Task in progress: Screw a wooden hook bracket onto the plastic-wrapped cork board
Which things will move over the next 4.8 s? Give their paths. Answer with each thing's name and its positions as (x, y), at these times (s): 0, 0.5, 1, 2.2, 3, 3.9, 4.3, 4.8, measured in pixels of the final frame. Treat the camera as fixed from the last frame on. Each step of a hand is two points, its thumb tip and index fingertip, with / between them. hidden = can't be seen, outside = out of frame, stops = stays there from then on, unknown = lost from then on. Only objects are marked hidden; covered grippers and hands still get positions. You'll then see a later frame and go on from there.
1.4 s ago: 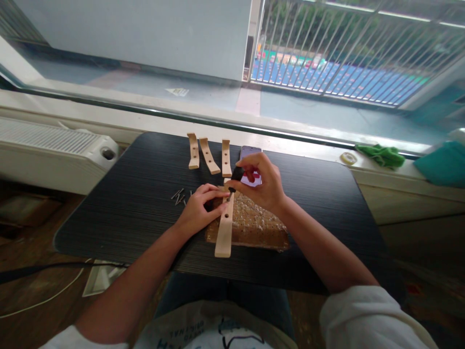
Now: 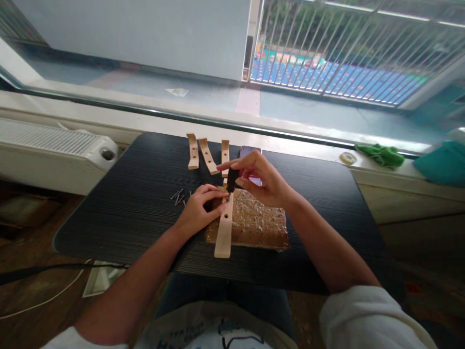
right hand: (238, 179)/(235, 172) (237, 180)/(236, 170) (233, 183)/(227, 171) (226, 187)/(237, 173) (226, 186)/(233, 175) (236, 182)/(234, 173) (234, 184)/(232, 172) (232, 183)/(234, 170)

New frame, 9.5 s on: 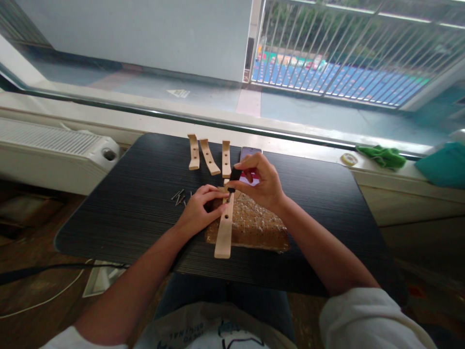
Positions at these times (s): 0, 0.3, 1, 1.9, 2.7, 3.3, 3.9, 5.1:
right hand: (227, 185)/(236, 172) (226, 183)/(238, 171) (232, 183)/(232, 173) (232, 184)/(217, 178) (233, 184)/(219, 171) (230, 186)/(223, 171) (226, 184)/(230, 169) (231, 182)/(228, 174)

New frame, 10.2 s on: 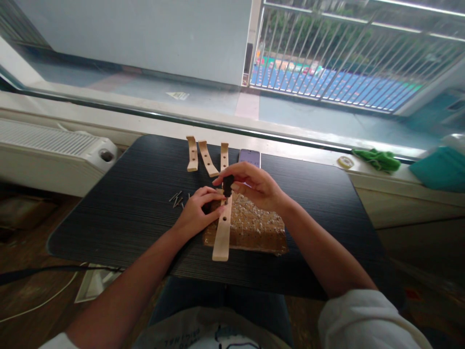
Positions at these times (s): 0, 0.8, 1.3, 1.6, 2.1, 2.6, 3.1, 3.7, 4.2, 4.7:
right hand: (231, 187)/(221, 176) (229, 187)/(219, 176) (228, 187)/(221, 175) (226, 186)/(224, 174) (223, 188)/(230, 176) (222, 186)/(235, 175) (223, 185)/(232, 174) (233, 183)/(228, 175) (230, 183)/(226, 174) (231, 186)/(215, 176)

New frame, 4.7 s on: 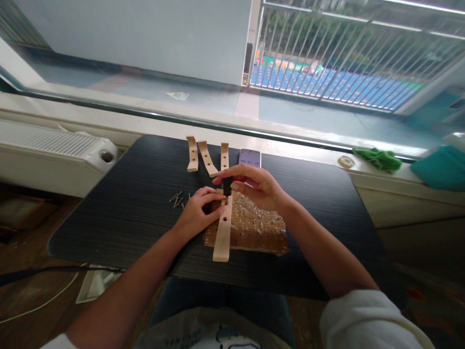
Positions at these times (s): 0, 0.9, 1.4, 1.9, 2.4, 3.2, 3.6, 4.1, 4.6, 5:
right hand: (231, 186)/(215, 176) (227, 184)/(221, 173) (224, 188)/(222, 175) (222, 189)/(226, 178) (223, 187)/(228, 177) (231, 185)/(225, 177) (233, 184)/(226, 180) (230, 188)/(215, 181) (229, 187)/(215, 179) (225, 186)/(218, 175)

